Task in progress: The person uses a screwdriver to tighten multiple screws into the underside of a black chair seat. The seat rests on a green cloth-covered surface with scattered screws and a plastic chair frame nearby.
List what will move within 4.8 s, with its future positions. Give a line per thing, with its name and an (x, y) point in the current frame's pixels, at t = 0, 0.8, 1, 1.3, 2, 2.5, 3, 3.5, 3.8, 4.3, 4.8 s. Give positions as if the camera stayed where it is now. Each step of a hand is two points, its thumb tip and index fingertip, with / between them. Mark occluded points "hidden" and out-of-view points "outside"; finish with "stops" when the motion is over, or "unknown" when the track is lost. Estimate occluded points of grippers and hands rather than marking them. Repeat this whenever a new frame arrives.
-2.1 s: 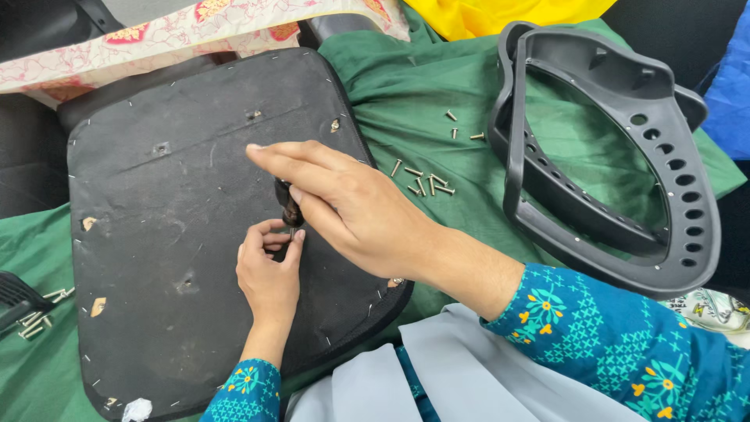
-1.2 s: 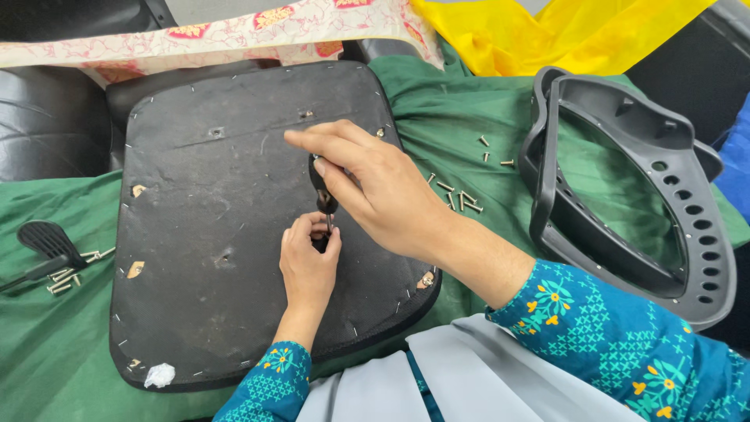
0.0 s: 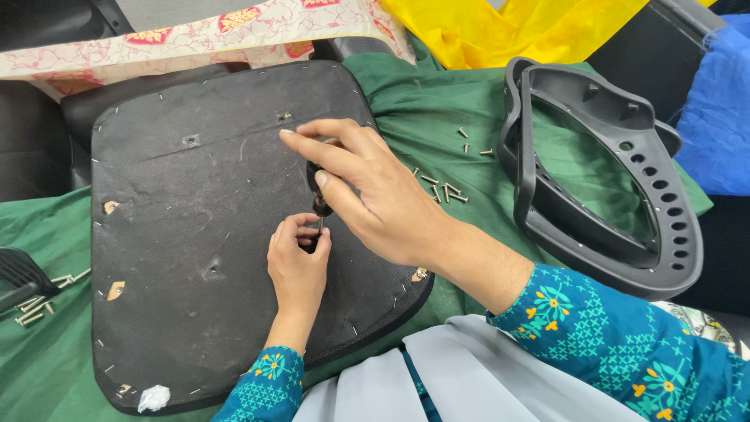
black-handled screwdriver: (320, 197) (366, 162) (374, 144) (356, 206) (352, 218) (358, 223) (366, 216) (368, 215) (355, 193) (342, 201) (332, 209)
right hand: (324, 178)/(286, 138) (377, 148)/(385, 128) (392, 162)/(396, 154) (367, 229)/(350, 219) (370, 236)/(349, 225) (372, 237)/(358, 230) (370, 233)/(366, 229) (368, 230)/(369, 230) (346, 218)/(358, 208) (330, 233)/(348, 217) (331, 239)/(342, 219)

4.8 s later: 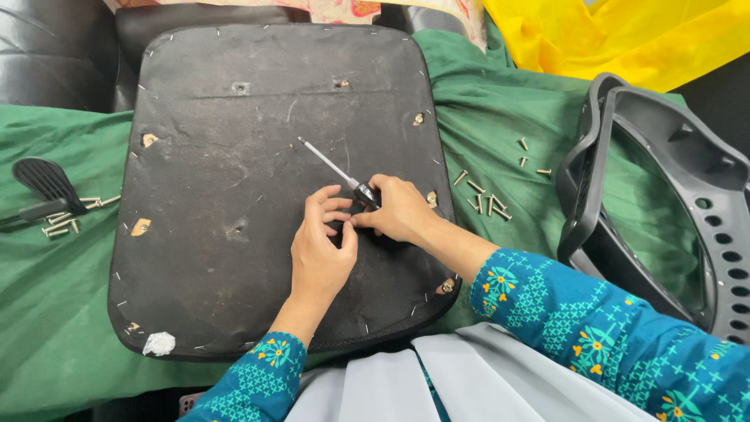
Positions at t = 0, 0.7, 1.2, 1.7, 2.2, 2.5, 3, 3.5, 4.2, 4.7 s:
black-handled screwdriver: (361, 191) (372, 180) (388, 181) (387, 182) (385, 183) (385, 181) (389, 181) (388, 180) (389, 181) (394, 187)
silver screw: (350, 219) (354, 212) (363, 199) (355, 200) (348, 206) (349, 212) (355, 214) (350, 210) (355, 208) (367, 200)
left hand: (348, 223)/(335, 189) (357, 218)/(328, 175) (345, 218)/(348, 175) (349, 214)/(330, 183) (348, 217)/(336, 181) (351, 213)/(335, 189) (362, 219)/(343, 186) (353, 213)/(335, 188) (348, 217)/(342, 195) (353, 210)/(342, 191)
right hand: (353, 222)/(368, 203) (359, 206)/(371, 200) (373, 197)/(376, 201) (371, 197)/(374, 204) (369, 199)/(373, 205) (370, 198)/(373, 203) (371, 197)/(376, 201) (372, 197)/(376, 204) (374, 199)/(378, 204) (381, 206)/(383, 210)

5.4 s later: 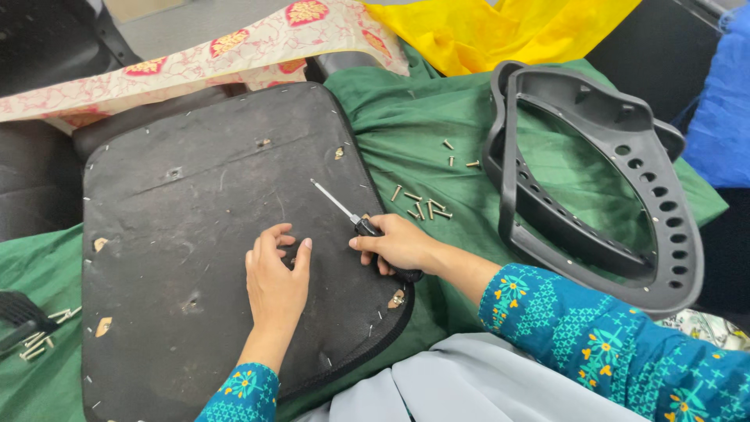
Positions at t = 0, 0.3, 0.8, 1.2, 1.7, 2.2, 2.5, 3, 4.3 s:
black-handled screwdriver: (363, 227) (416, 183) (431, 199) (439, 205) (426, 153) (378, 171) (377, 174) stops
silver screw: (300, 244) (303, 259) stops
silver screw: (437, 205) (437, 205) (437, 205) (437, 205) (396, 195) (339, 207) (332, 203) (324, 201) (334, 197)
left hand: (309, 245)/(289, 229) (337, 218)/(318, 194) (325, 224)/(298, 202) (335, 222)/(311, 201) (280, 225)/(271, 207) (348, 226)/(319, 202) (347, 222)/(310, 204) (349, 189)/(318, 175) (346, 204)/(344, 198)
right hand: (353, 243)/(361, 249) (397, 205)/(419, 205) (425, 224)/(438, 215) (437, 226)/(445, 219) (406, 185)/(419, 175) (356, 200)/(370, 188) (354, 200)/(371, 189) (355, 195)/(368, 191) (349, 200)/(370, 190)

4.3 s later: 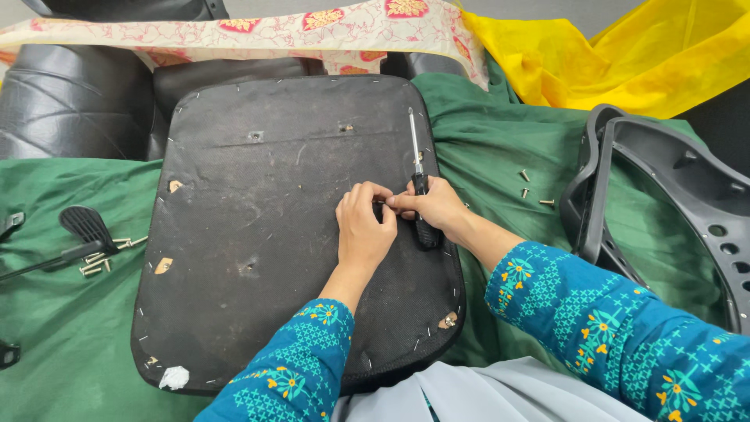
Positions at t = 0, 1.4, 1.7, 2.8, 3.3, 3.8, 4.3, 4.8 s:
black-handled screwdriver: (420, 181) (418, 185) (419, 185) (420, 184) (422, 182) (418, 184) (364, 123) (336, 63)
silver screw: (384, 202) (326, 114) (328, 117) (330, 127) (333, 123) (334, 126) (323, 129) (315, 125)
left hand: (387, 206)/(386, 199) (328, 118)/(319, 116) (330, 118)/(323, 117) (336, 130)/(327, 127) (334, 123)/(328, 127) (334, 129)/(334, 122) (336, 126)/(326, 129) (335, 128)/(325, 128)
right hand: (390, 202)/(413, 196) (394, 198)/(411, 202) (395, 196)/(408, 202) (396, 197)/(410, 203) (396, 196)/(414, 202) (394, 198)/(412, 204) (380, 146)/(381, 115) (332, 52)/(340, 5)

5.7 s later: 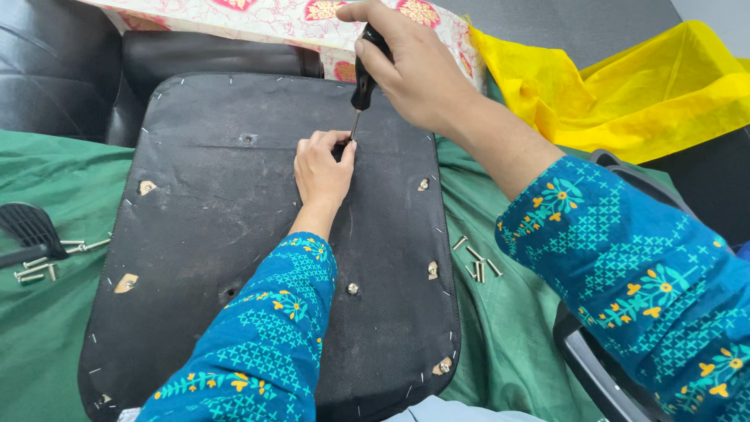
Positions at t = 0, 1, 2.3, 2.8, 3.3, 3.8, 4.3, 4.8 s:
black-handled screwdriver: (363, 87) (381, 95) (374, 93) (368, 91) stops
left hand: (352, 143)/(349, 138) (319, 216)/(296, 184) (308, 218)/(289, 191) stops
right hand: (361, 48)/(349, 14) (379, 48)/(388, 44) (370, 58)/(363, 36) (359, 48)/(353, 34) (363, 46)/(361, 41) (359, 47)/(365, 41) (357, 43)/(355, 36) (353, 35)/(359, 32)

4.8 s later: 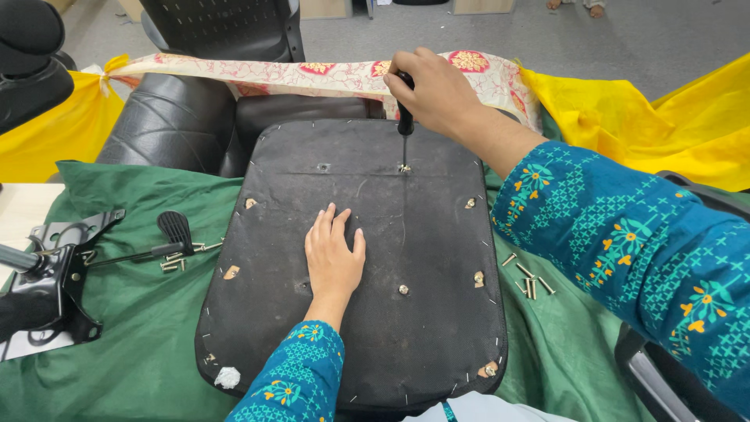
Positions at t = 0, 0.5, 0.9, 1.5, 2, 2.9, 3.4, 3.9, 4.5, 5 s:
right hand: (394, 80)/(399, 77) (400, 86)/(402, 83) (398, 88)/(393, 71) (411, 89)/(410, 79) (405, 85)/(398, 80) (402, 91)/(409, 84) (403, 89)/(416, 87) (403, 92)/(415, 88) (401, 89)/(409, 83) (400, 86)/(406, 84)

